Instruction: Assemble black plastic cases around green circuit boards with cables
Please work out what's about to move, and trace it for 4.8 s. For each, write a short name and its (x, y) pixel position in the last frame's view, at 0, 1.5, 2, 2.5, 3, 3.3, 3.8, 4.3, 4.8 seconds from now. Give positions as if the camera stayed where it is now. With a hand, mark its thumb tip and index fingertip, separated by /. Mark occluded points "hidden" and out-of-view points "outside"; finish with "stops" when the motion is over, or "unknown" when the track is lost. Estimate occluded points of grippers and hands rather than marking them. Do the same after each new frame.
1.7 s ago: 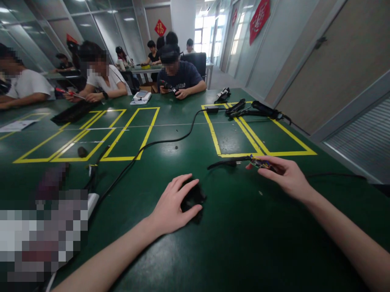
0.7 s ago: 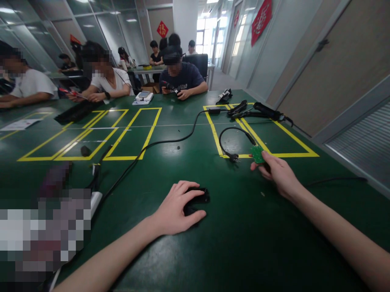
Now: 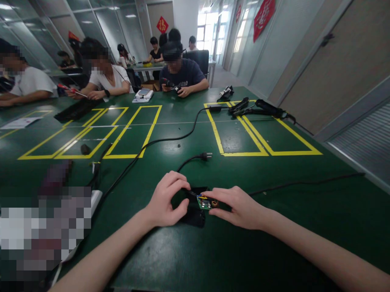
green circuit board with power cable: (208, 203) (204, 191) (202, 189) (203, 189) (208, 199) (207, 197) stops
black plastic case base: (194, 217) (207, 205) stops
left hand: (186, 197)/(188, 195) (192, 187)/(192, 189) (192, 185)/(190, 187) (191, 186)/(193, 188) (193, 196)/(196, 198) (193, 198)/(195, 198) (193, 198)/(194, 201) stops
right hand: (208, 211)/(200, 199) (217, 205)/(199, 182) (211, 197)/(202, 180) (211, 188)/(204, 179) (222, 192)/(226, 201) (221, 194)/(221, 202) (219, 196)/(220, 204) (220, 196)/(221, 204) (218, 195)/(218, 202)

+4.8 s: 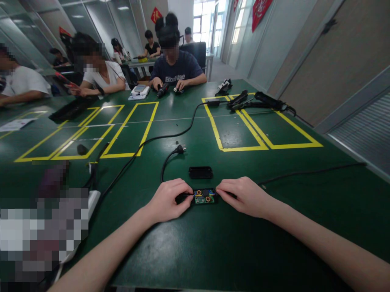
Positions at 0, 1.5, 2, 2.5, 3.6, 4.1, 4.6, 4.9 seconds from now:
black plastic case lid: (200, 173) (202, 177) (203, 178) (203, 180) (204, 185) (205, 190) stops
left hand: (191, 196)/(192, 199) (185, 179)/(191, 173) (182, 173)/(191, 174) (183, 174)/(192, 173) (180, 170)/(189, 171) (181, 170)/(190, 172) (192, 186)/(194, 185) (195, 193)/(195, 186)
right hand: (218, 191)/(218, 198) (214, 179)/(211, 172) (214, 180)/(211, 172) (212, 180)/(213, 175) (220, 185)/(209, 176) (215, 181)/(209, 180) (213, 187)/(209, 186) (217, 177)/(221, 181)

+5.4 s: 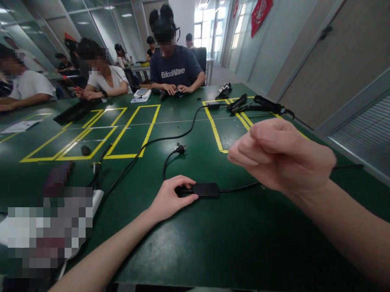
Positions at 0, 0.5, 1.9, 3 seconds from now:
black plastic case base: (206, 197) (206, 197) (252, 147) hidden
black plastic case lid: (206, 190) (206, 190) (252, 143) hidden
left hand: (197, 196)/(196, 186) (197, 198)/(196, 188) (196, 193)/(206, 181) (200, 200)/(206, 196)
right hand: (249, 139)/(276, 160) (201, 176)/(226, 185) (255, 152)/(255, 146) unknown

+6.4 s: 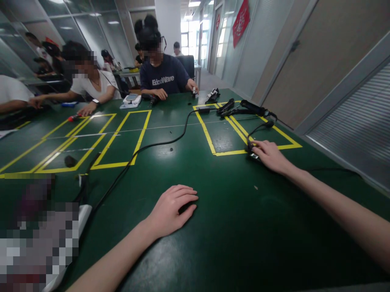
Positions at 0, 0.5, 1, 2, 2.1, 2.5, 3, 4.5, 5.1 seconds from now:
green circuit board with power cable: (255, 151) (251, 227) (230, 219) (207, 182) (207, 178) (203, 184) (201, 187) stops
black plastic case base: (254, 156) (247, 231) (231, 224) (205, 202) stops
black plastic case lid: hidden (207, 207) (204, 200) (193, 177) (194, 172) (199, 173) stops
left hand: (194, 206)/(200, 201) (194, 212)/(201, 191) (196, 206)/(203, 194) (187, 177)/(187, 176) (187, 171)/(186, 174) (184, 181)/(180, 173) (179, 189)/(171, 195) (190, 194)/(186, 192) (186, 186)/(175, 195)
right hand: (246, 148)/(244, 146) (254, 235)/(234, 192) (226, 230)/(217, 213) (209, 188)/(200, 176) (206, 184)/(200, 174) (204, 187)/(196, 174) (208, 193)/(198, 173) (216, 173)/(225, 187) (214, 178)/(217, 186)

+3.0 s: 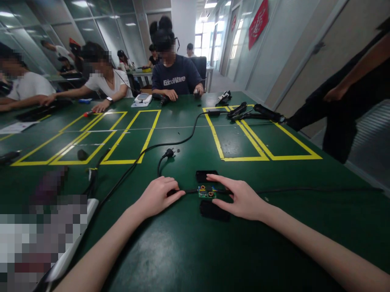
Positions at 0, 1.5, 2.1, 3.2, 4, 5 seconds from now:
green circuit board with power cable: (207, 192) (205, 195) (205, 192) (207, 205) (208, 203) (207, 202)
black plastic case lid: (206, 176) (206, 176) (206, 176) (206, 176) (206, 176) (206, 184)
left hand: (184, 192)/(176, 196) (195, 198)/(191, 195) (191, 190)/(180, 197) (191, 202)/(180, 212) (192, 202)/(192, 201) (196, 207)/(199, 184)
right hand: (214, 198)/(205, 177) (223, 179)/(232, 194) (221, 184)/(224, 193) (221, 198)/(231, 208) (225, 196)/(236, 199) (220, 188)/(209, 183)

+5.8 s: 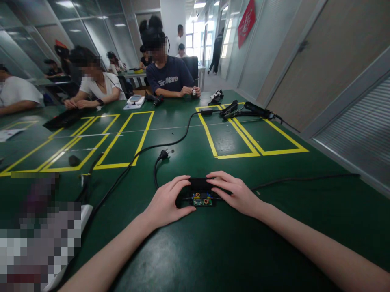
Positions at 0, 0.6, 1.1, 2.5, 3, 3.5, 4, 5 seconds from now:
black plastic case lid: (200, 185) (201, 186) (201, 188) (204, 200) stops
left hand: (192, 207)/(192, 186) (192, 207)/(192, 185) (192, 206)/(194, 186) (195, 208)/(194, 202) (199, 211)/(197, 201) (201, 210)/(197, 202) (202, 211)/(190, 209) (203, 212)/(191, 207)
right hand: (214, 188)/(203, 184) (220, 184)/(206, 182) (221, 186)/(209, 187) (211, 211)/(211, 201) (213, 207)/(211, 201) (207, 209)/(211, 206) (215, 201)/(207, 204) (210, 211)/(195, 195)

